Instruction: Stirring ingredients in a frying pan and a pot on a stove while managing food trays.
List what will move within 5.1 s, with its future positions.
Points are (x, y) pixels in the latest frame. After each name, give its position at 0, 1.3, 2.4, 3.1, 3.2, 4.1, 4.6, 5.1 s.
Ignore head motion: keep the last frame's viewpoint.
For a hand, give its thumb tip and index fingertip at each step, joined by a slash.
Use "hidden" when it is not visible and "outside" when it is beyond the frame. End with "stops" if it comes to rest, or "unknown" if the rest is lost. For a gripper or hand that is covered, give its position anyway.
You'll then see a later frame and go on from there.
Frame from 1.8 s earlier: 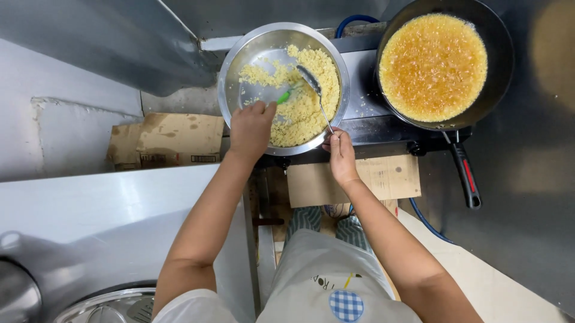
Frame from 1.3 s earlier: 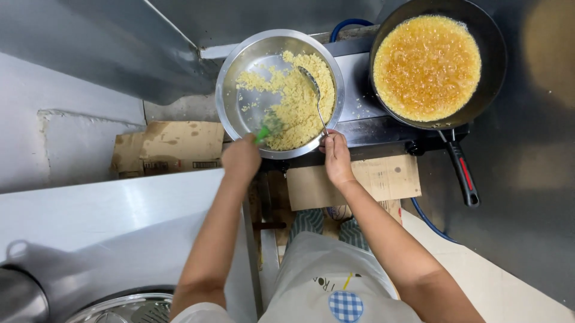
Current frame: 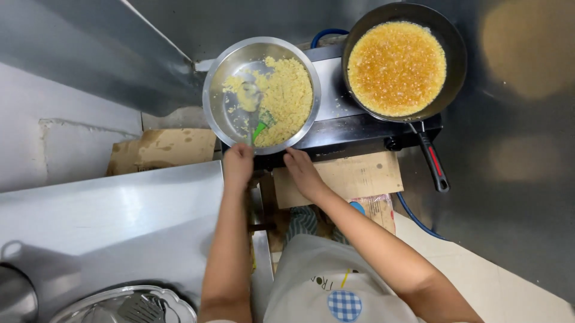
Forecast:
green silicone spatula: (259, 130) (248, 136) stops
gray slotted turner: (148, 313) (148, 313) (162, 318) (262, 165) (309, 140) (377, 86) (384, 58) (393, 91)
left hand: (247, 146)/(249, 149) (231, 165)/(226, 144) outside (283, 243)/(280, 229) (317, 204)/(313, 195) (371, 109)/(371, 107) (380, 83)/(379, 78) (384, 112)/(383, 113)
right hand: (289, 152)/(289, 149) (422, 264)/(423, 259) (452, 170)/(437, 172) (423, 166)/(435, 153) (424, 166)/(436, 154) (428, 169)/(440, 159) stops

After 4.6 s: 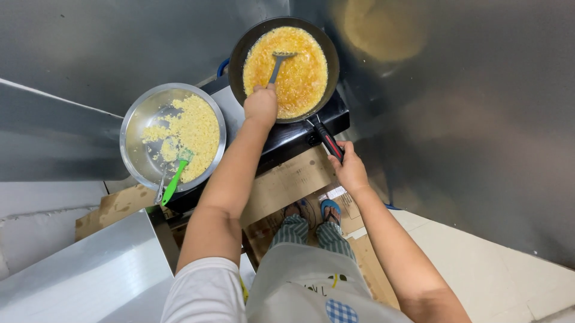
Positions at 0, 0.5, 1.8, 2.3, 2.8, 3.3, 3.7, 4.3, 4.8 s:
gray slotted turner: (275, 72) (289, 98) (269, 94) (266, 73) (253, 104) (253, 120) (266, 115) (269, 73) (277, 105)
left hand: (270, 96)/(268, 92) (278, 121)/(280, 121) (259, 117)/(260, 115) (253, 98)/(254, 94) (246, 128)/(247, 126) (237, 139)/(244, 137) (253, 137)/(256, 136) (265, 100)/(263, 96) (270, 127)/(273, 129)

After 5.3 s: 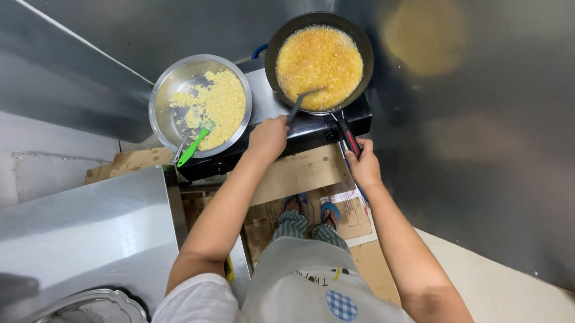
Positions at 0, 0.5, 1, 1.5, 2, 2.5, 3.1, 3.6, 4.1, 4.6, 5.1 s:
metal serving spoon: (183, 141) (183, 141) (183, 141) (183, 141) (183, 141) (183, 141) (183, 141) (190, 128) (173, 107) (198, 113) (209, 118)
gray slotted turner: (296, 107) (299, 98) (303, 81) (296, 97) (250, 141) outside outside stops
left hand: (284, 129)/(284, 122) (293, 130)/(292, 122) (297, 129)/(295, 118) (294, 135)/(292, 128) (233, 186)/(242, 177) outside (181, 207)/(167, 197) (189, 145)/(188, 143) (175, 122)/(177, 119) (202, 128)/(203, 128) (210, 132)/(210, 127)

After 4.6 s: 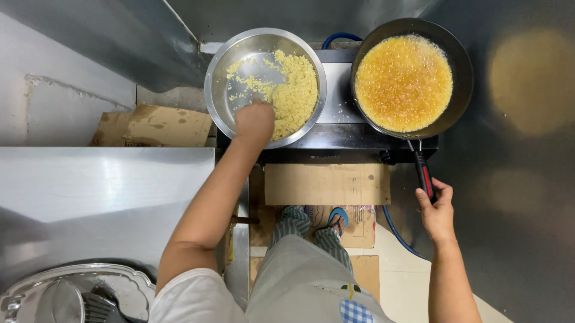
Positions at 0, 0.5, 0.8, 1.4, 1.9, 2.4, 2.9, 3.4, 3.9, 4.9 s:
metal serving spoon: (268, 100) (273, 107) (275, 109) (272, 107) (267, 105) (278, 96) (356, 79) (400, 71) (327, 66) (277, 100)
left hand: (264, 116)/(263, 115) (267, 121)/(267, 114) (268, 115)/(271, 114) (264, 121)/(267, 117) (261, 119)/(264, 116) (271, 112)/(274, 108) (344, 91)/(342, 89) (379, 88)/(383, 87) (313, 87)/(315, 82) (268, 110)/(272, 108)

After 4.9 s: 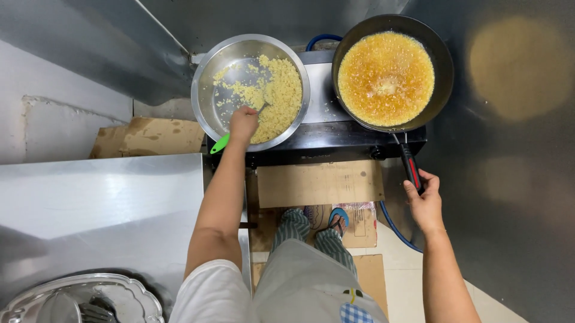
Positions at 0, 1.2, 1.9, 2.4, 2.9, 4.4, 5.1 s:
metal serving spoon: (263, 107) (268, 116) (265, 121) stops
gray slotted turner: (97, 315) (97, 315) outside outside outside (396, 102) (406, 74)
left hand: (254, 117)/(257, 114) (270, 149)/(264, 142) outside outside outside (358, 120)/(361, 113) (379, 94)/(376, 90)
right hand: (405, 180)/(418, 171) (403, 183)/(416, 175) (404, 178)/(417, 170) (401, 176)/(416, 169) (403, 180)/(415, 171) (412, 190)/(423, 178) (414, 190)/(424, 178)

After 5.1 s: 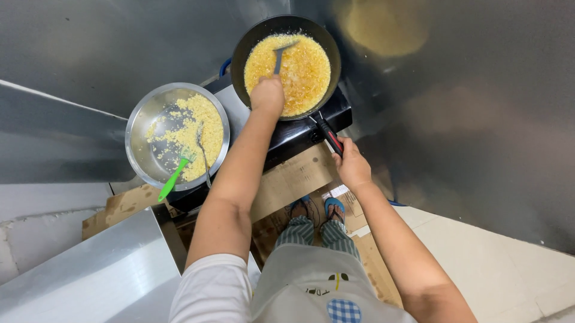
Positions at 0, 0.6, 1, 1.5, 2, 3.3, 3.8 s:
gray slotted turner: (278, 63) (289, 105) (264, 113) (276, 102) (273, 71) (263, 122) (265, 109)
left hand: (277, 86)/(275, 84) (274, 128)/(277, 129) (247, 130)/(251, 134) (268, 127)/(268, 125) (263, 94)/(263, 90) (248, 142)/(254, 144) (261, 135)/(261, 131)
right hand: (333, 154)/(338, 140) (331, 155)/(336, 140) (330, 154)/(336, 140) (331, 155)/(336, 140) (331, 155)/(337, 140) (330, 155)/(336, 139) (369, 180)/(381, 155)

